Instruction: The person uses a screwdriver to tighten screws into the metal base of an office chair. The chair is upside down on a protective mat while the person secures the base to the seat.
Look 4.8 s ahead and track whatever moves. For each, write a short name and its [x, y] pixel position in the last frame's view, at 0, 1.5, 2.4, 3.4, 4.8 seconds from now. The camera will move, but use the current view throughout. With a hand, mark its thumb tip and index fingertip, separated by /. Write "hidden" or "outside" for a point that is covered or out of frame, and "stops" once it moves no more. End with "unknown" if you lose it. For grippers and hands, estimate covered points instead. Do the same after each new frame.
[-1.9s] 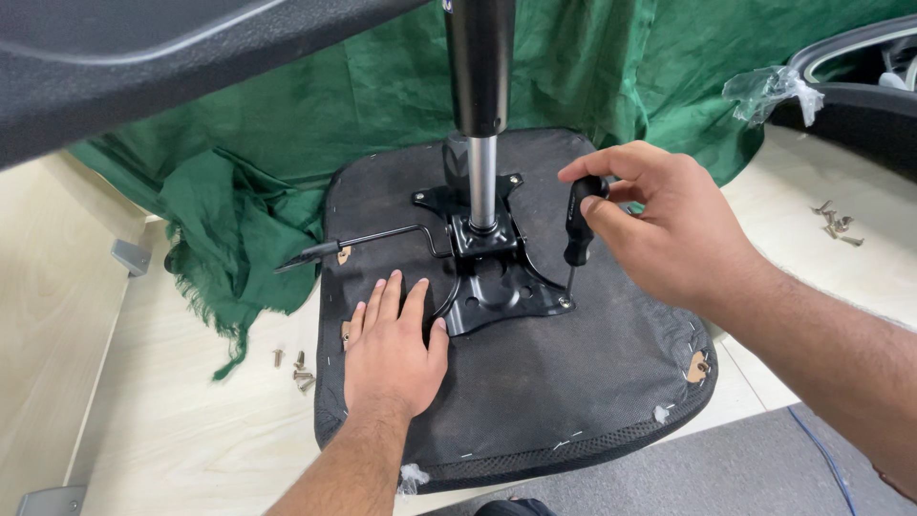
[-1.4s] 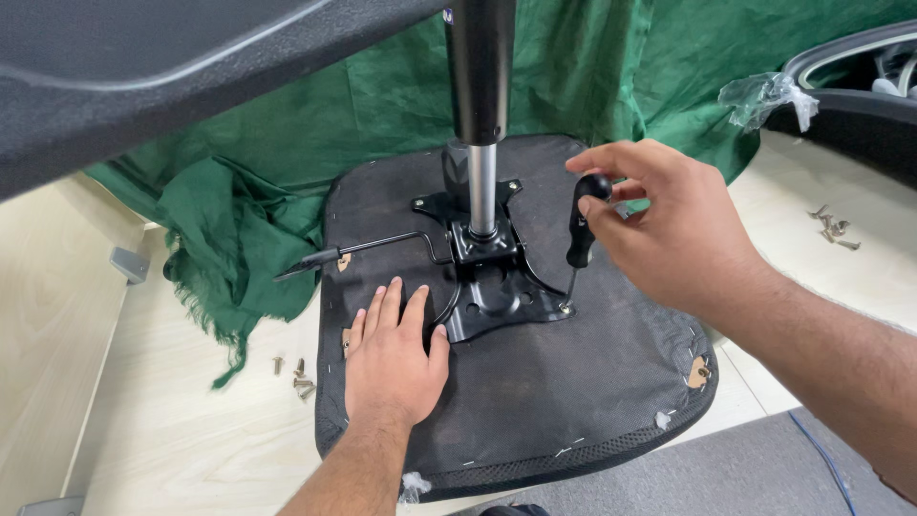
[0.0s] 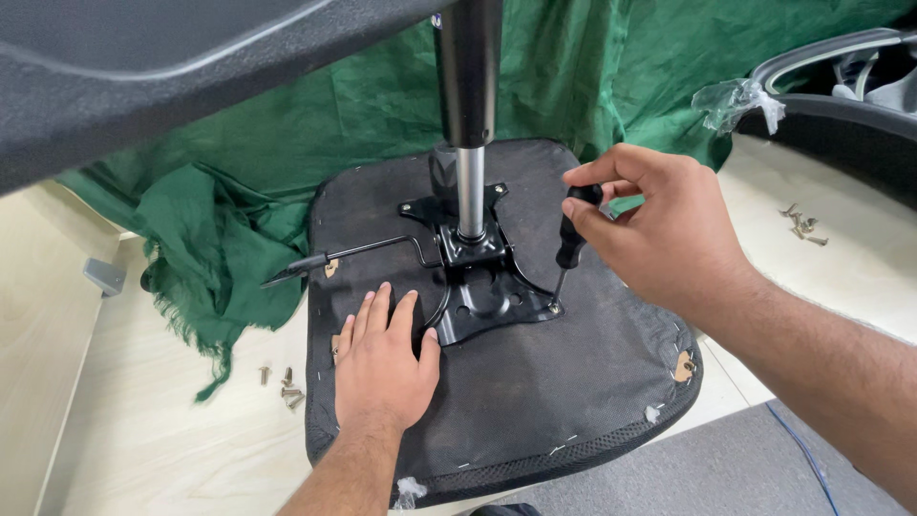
right hand: [575, 215]/[579, 192] [567, 209]/[565, 197] [570, 211]/[571, 193] [563, 218]/[559, 199] [580, 202]/[564, 178]

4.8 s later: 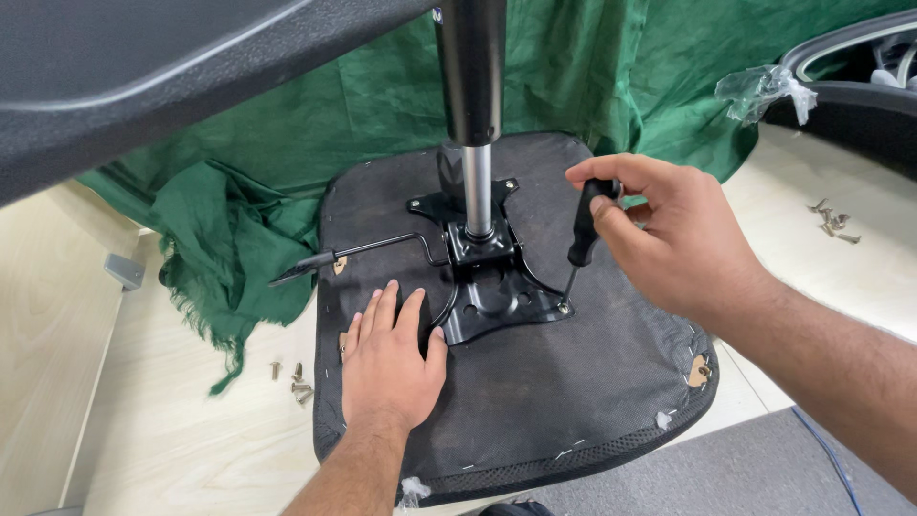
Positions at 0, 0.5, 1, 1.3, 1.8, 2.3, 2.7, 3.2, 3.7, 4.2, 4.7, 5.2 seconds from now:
right hand: [590, 203]/[573, 177] [595, 203]/[577, 181] [584, 211]/[601, 196] [584, 201]/[584, 188] [571, 211]/[573, 197] [572, 215]/[582, 184] [578, 216]/[580, 189] [585, 213]/[584, 198] [584, 209]/[591, 181] [583, 217]/[580, 185] [587, 216]/[593, 193] [570, 232]/[568, 204]

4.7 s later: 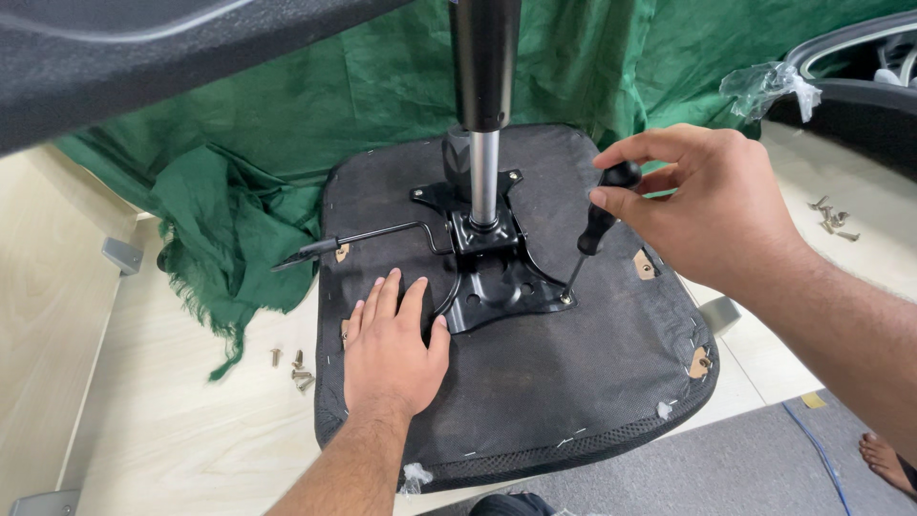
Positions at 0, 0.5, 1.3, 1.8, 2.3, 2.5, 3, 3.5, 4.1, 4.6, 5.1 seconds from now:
right hand: [597, 202]/[602, 179] [579, 218]/[577, 190] [576, 210]/[566, 187] [610, 211]/[582, 189] [633, 218]/[590, 194] [636, 214]/[597, 191] [606, 204]/[581, 200] [597, 198]/[598, 165] [603, 183]/[606, 164] [594, 200]/[585, 184] [601, 218]/[591, 198]

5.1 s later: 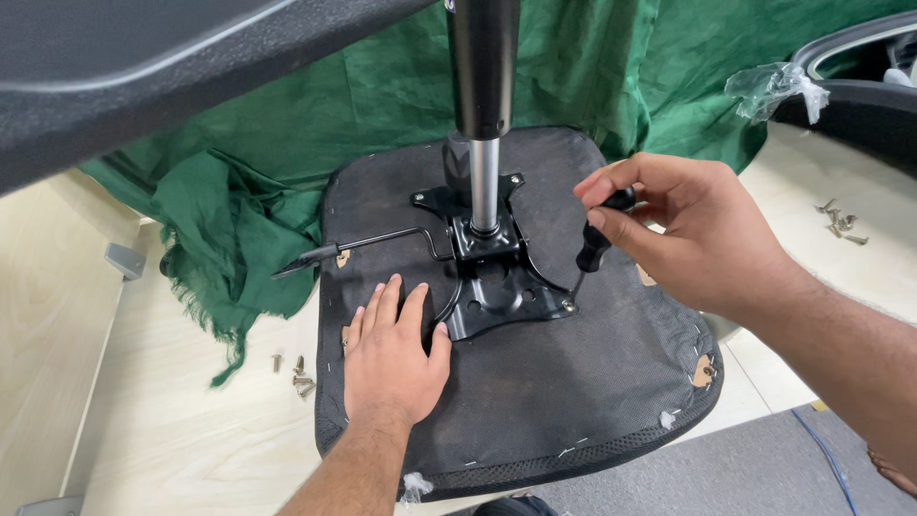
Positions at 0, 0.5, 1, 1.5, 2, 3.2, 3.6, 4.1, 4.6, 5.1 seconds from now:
black-handled screwdriver: [595, 247] [597, 243] [594, 236] [586, 239] [600, 228] [584, 242] [596, 232] [594, 231] [596, 243] [605, 226]
right hand: [603, 225]/[592, 206] [601, 216]/[597, 204] [603, 210]/[598, 188] [609, 216]/[575, 189] [616, 197]/[592, 174] [579, 218]/[577, 200] [592, 210]/[588, 187] [594, 202]/[598, 167] [589, 208]/[613, 204] [613, 194]/[618, 174]

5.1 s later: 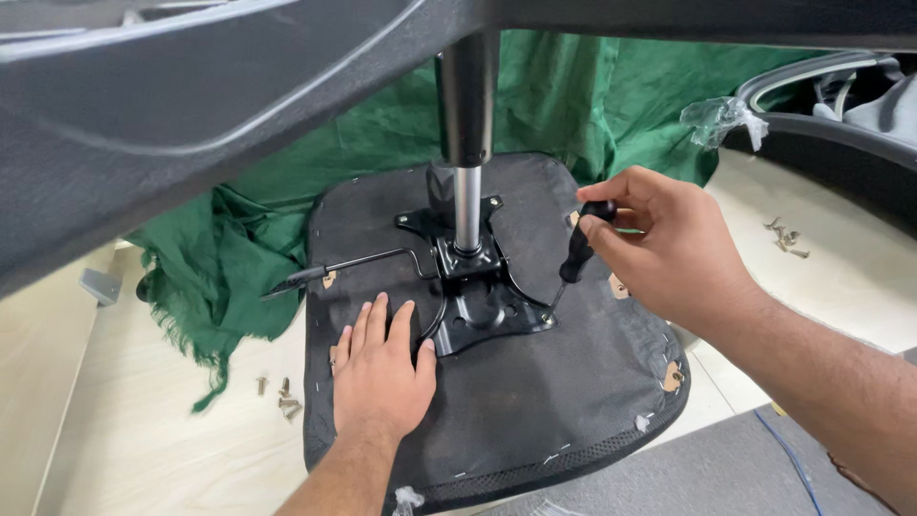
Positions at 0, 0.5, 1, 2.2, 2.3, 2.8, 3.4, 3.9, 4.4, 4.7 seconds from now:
black-handled screwdriver: [577, 257] [572, 223] [562, 256] [552, 288] [551, 285] [544, 277] [536, 283] [525, 279] [549, 281] [553, 283]
left hand: [427, 344]/[404, 298] [443, 325]/[395, 275] [438, 338]/[398, 294] [444, 394]/[391, 324] [444, 389]/[393, 324] [420, 358]/[398, 313] stops
right hand: [584, 228]/[589, 209] [589, 190]/[583, 166] [564, 228]/[566, 212] [578, 269]/[571, 238] [572, 265]/[562, 229] [553, 242]/[553, 217] [524, 243]/[543, 223] [511, 235]/[512, 215] [550, 239]/[568, 220] [565, 250]/[571, 228]

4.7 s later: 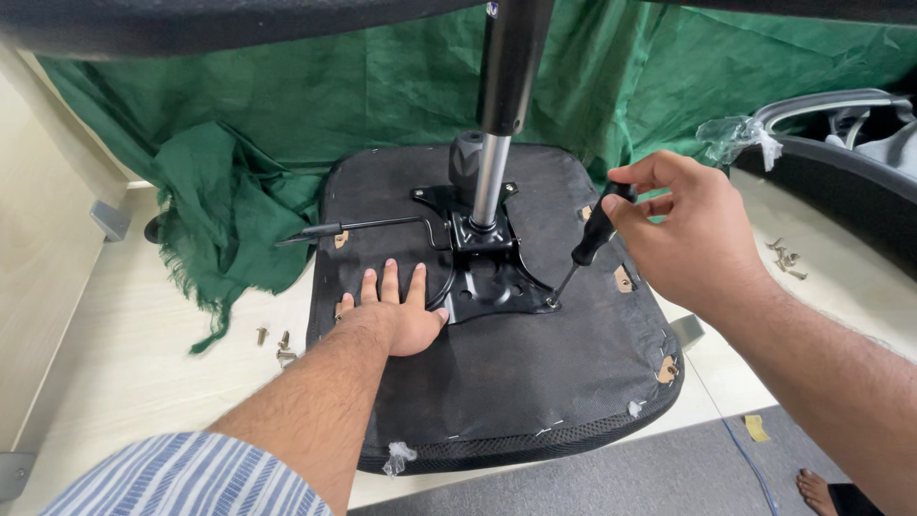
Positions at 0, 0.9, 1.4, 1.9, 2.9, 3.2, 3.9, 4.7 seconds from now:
right hand: [610, 207]/[617, 189] [612, 206]/[604, 188] [590, 203]/[608, 190] [599, 196]/[601, 176] [611, 197]/[602, 173] [595, 203]/[587, 188] [613, 211]/[596, 184] [592, 203]/[584, 179]

